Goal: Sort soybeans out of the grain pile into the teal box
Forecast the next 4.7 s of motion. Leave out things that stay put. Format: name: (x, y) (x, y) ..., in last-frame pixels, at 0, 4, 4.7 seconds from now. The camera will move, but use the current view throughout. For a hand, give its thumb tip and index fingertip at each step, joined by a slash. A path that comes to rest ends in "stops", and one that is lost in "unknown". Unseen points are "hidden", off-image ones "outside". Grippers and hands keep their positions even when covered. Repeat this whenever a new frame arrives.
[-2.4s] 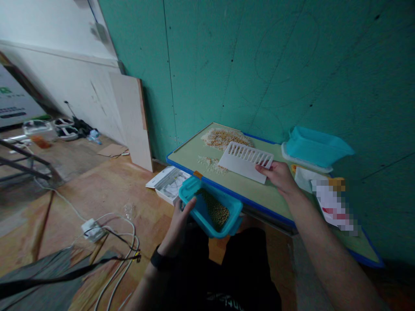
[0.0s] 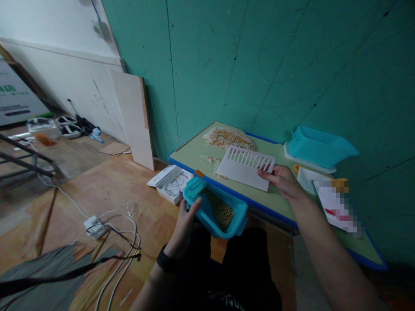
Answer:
white slotted plastic plate: (245, 168) (253, 182) (252, 180)
right hand: (253, 172)/(255, 173) (259, 189)/(261, 191) (258, 188)/(261, 192)

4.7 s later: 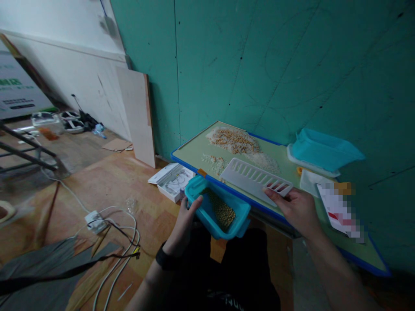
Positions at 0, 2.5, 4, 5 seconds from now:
white slotted plastic plate: (255, 181) (243, 179) (232, 188) (249, 166)
right hand: (262, 189)/(264, 192) (251, 186)/(250, 189) (257, 200)/(239, 192) (264, 178)/(257, 176)

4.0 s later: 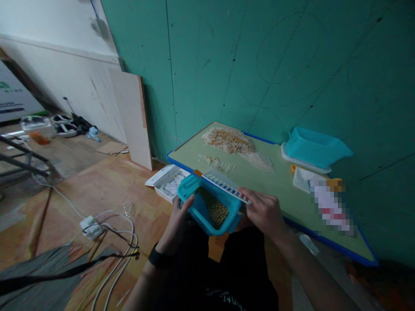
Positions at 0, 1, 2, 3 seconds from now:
white slotted plastic plate: (227, 187) (244, 166) (231, 155) (219, 148)
right hand: (251, 199)/(234, 192) (259, 177)/(252, 175) (237, 161)/(238, 163) (225, 153)/(228, 151)

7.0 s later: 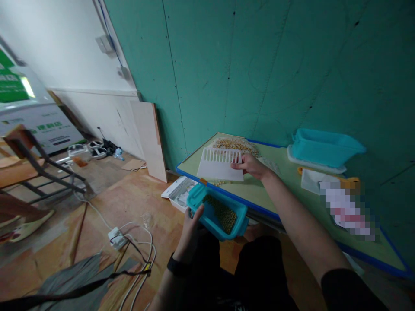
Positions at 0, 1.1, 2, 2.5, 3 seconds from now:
white slotted plastic plate: (220, 164) (248, 187) (235, 181) (237, 174) (233, 179)
right hand: (227, 169)/(230, 165) (251, 194)/(253, 200) (241, 187)/(245, 197) (241, 181)/(247, 190) (239, 184)/(243, 193)

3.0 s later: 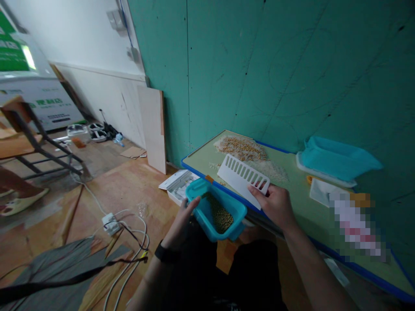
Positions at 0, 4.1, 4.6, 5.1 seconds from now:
teal box with soybeans: (217, 211) hidden hidden (224, 218)
white slotted plastic plate: (243, 180) (207, 178) (243, 184) (244, 173)
right hand: (250, 186)/(253, 196) (225, 189)/(214, 184) (266, 198)/(249, 189) (262, 186)/(251, 180)

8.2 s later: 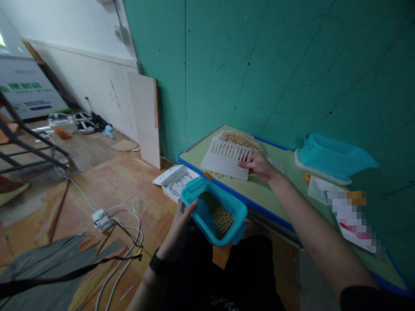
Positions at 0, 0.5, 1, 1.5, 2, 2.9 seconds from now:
teal box with soybeans: (215, 212) (215, 211) (222, 214) (234, 221) (217, 210) (194, 196)
white slotted plastic plate: (227, 159) (229, 163) (240, 166) (291, 207) (263, 189) (228, 165)
left hand: (199, 198)/(194, 192) (200, 197)/(193, 192) (204, 198)/(200, 196) (218, 203)/(210, 194) (201, 193)/(196, 193) (178, 184)/(179, 185)
right hand: (233, 166)/(235, 162) (236, 168)/(238, 166) (250, 172)/(250, 170) (296, 221)/(294, 222) (269, 202)/(267, 209) (235, 174)/(237, 178)

